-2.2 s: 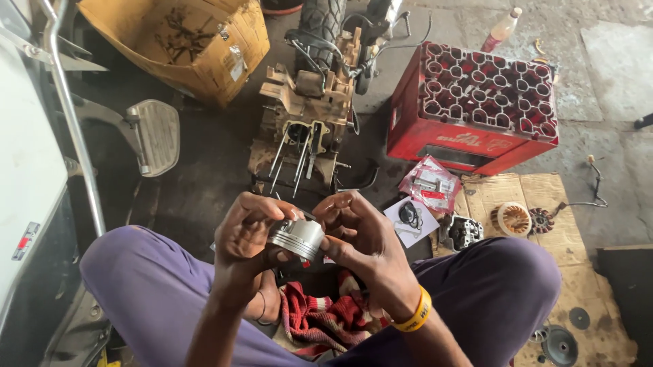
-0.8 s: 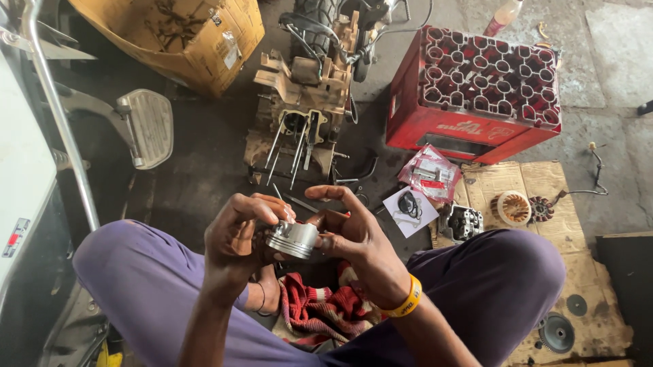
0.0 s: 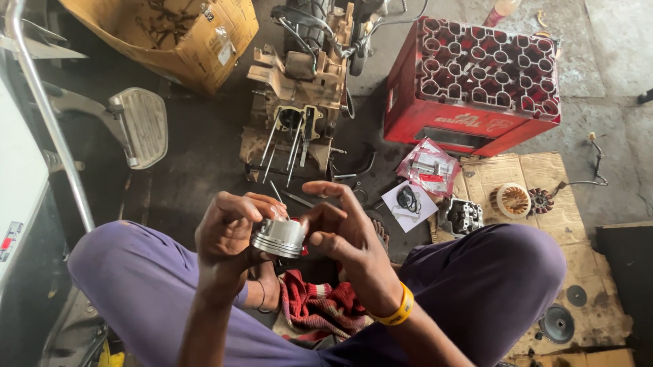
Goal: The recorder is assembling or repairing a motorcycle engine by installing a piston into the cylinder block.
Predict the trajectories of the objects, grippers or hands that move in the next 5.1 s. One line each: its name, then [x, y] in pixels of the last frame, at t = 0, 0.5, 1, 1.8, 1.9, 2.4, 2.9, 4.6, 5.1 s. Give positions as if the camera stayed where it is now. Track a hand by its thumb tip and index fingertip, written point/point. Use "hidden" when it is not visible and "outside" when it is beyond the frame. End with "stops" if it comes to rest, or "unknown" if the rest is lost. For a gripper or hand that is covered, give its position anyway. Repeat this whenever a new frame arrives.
silver piston: [279, 238] [286, 240] [290, 242] [304, 214] [303, 213] [273, 168] [290, 153] hidden hidden
red and cream striped rag: [318, 307] [318, 307] [318, 307] [318, 307] [318, 307] [318, 307] [308, 296] [376, 296] [376, 296]
left hand: [274, 249]/[254, 217] [281, 249]/[262, 220] [286, 254]/[267, 221] [278, 230]/[303, 187] [275, 230]/[305, 177] [281, 180]/[269, 135] [290, 165]/[274, 127] unknown
right hand: [312, 240]/[308, 187] [304, 239]/[307, 183] [318, 247]/[310, 175] [333, 227]/[311, 192] [336, 228]/[334, 192] [303, 264]/[308, 262] [320, 288]/[324, 280] [413, 348]/[412, 344] [450, 293]/[450, 289]

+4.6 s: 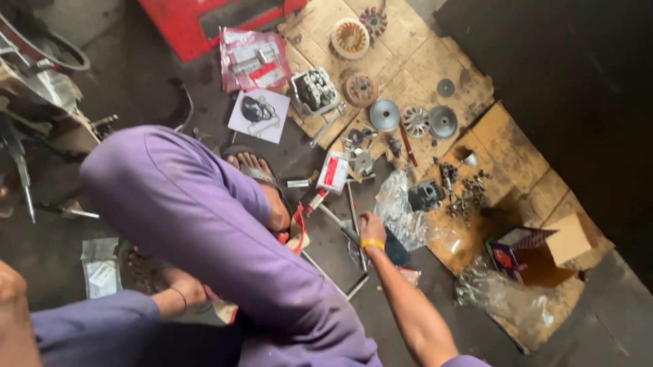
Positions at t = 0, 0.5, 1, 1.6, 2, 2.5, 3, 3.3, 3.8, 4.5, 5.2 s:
screwdriver with translucent yellowish handle: hidden hidden hidden hidden hidden hidden [204, 181] [199, 171] outside outside hidden
right hand: [365, 216]/[363, 213] [366, 146]/[365, 142] [366, 117]/[363, 109] [221, 129]/[240, 130] [234, 131]/[252, 120] [239, 135]/[249, 122] [247, 247]/[209, 185] [235, 198]/[199, 175] outside outside [303, 139]/[296, 135]

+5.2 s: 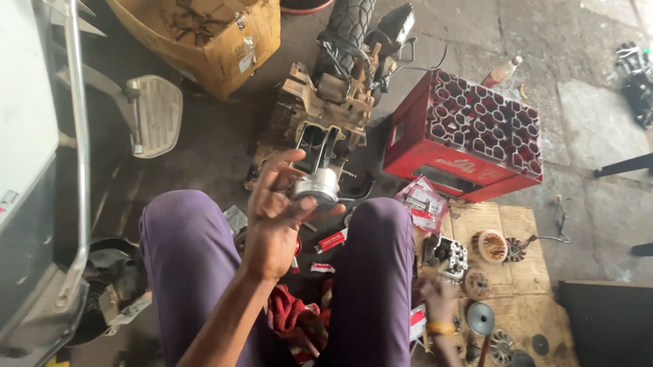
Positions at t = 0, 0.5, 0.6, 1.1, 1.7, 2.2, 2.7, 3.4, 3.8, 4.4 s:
silver piston: [316, 190] [330, 200] [344, 208] [343, 216] [339, 236] [313, 219] [308, 204] [304, 201] [304, 201] [305, 192]
left hand: [317, 200]/[303, 152] [317, 213]/[309, 141] [334, 228]/[323, 142] [335, 230]/[333, 145] [323, 245]/[326, 189] [304, 233]/[299, 208] [291, 204]/[291, 173] [296, 212]/[305, 192] [299, 214]/[307, 190] [300, 201]/[304, 182]
right hand: [429, 280]/[426, 273] [457, 249]/[456, 228] [427, 245]/[423, 199] [371, 263]/[365, 212] [360, 269]/[357, 246] [339, 233]/[325, 222] [327, 218]/[316, 208] [324, 216]/[316, 205] [322, 217]/[312, 204] [324, 211]/[309, 188]

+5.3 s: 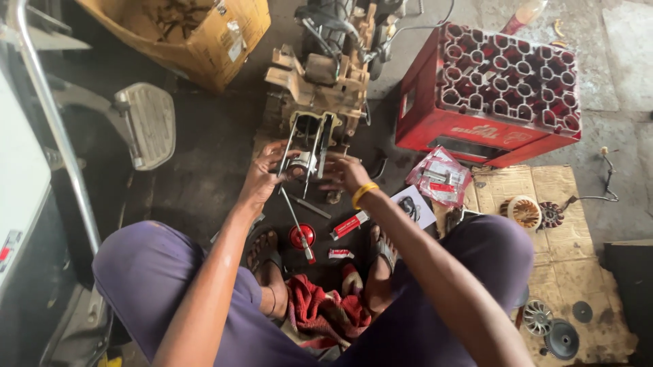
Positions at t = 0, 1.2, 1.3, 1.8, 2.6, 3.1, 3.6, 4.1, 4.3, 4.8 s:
silver piston: [302, 163] [297, 156] [296, 155] [296, 154] stops
left hand: [304, 176]/[301, 153] [295, 168]/[292, 146] [293, 167]/[291, 147] [295, 165]/[287, 147] [295, 164]/[290, 146] stops
right hand: [336, 163]/[322, 153] [322, 154]/[303, 159] [323, 156]/[302, 159] [321, 166]/[300, 165] [319, 165]/[301, 160] [316, 166]/[304, 165] [319, 166]/[305, 164] [316, 165]/[297, 161] stops

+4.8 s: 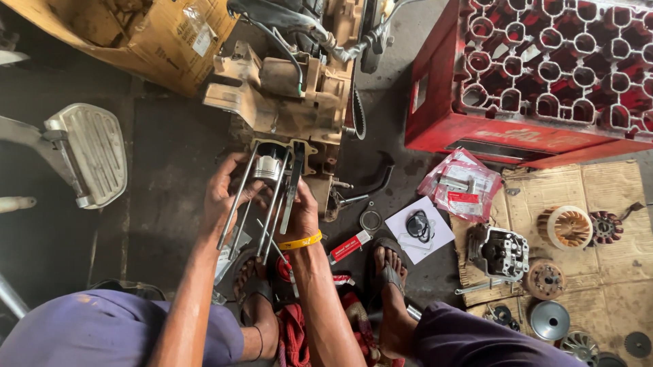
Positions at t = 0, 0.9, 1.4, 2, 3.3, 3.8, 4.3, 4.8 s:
left hand: [264, 185]/[258, 162] [262, 183]/[256, 159] [261, 183]/[253, 161] [260, 186]/[256, 166] [261, 189]/[257, 165] [260, 190]/[257, 164] [257, 189]/[266, 158] [254, 158]/[260, 174]
right hand: [302, 178]/[280, 170] [300, 172]/[273, 167] [298, 174]/[266, 168] [298, 179]/[271, 173] [302, 180]/[275, 176] stops

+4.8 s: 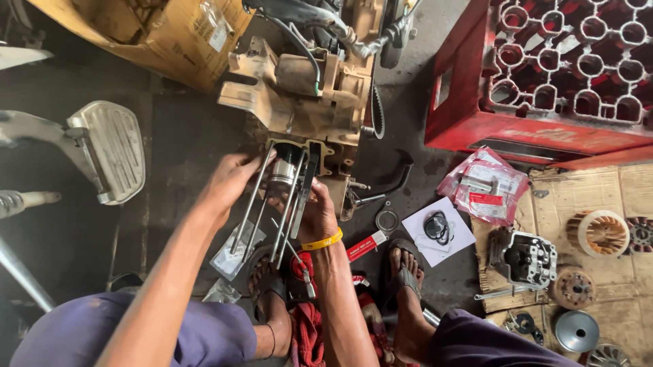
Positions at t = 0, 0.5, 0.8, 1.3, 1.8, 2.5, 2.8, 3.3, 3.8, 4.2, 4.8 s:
silver piston: [283, 174] [282, 175] [284, 175] [289, 170] [298, 168] [296, 167] [295, 170] [296, 169] [296, 163] stops
left hand: [266, 157]/[273, 174] [281, 156]/[284, 157] [281, 155]/[285, 155] [286, 143]/[289, 145] [300, 141]/[301, 144] stops
right hand: [316, 180]/[291, 175] [313, 185]/[295, 170] [318, 182]/[302, 176] [317, 177]/[299, 160] [325, 178]/[310, 165] [325, 171]/[308, 157] [328, 178]/[311, 165] [329, 175]/[308, 167] [327, 169]/[305, 163] stops

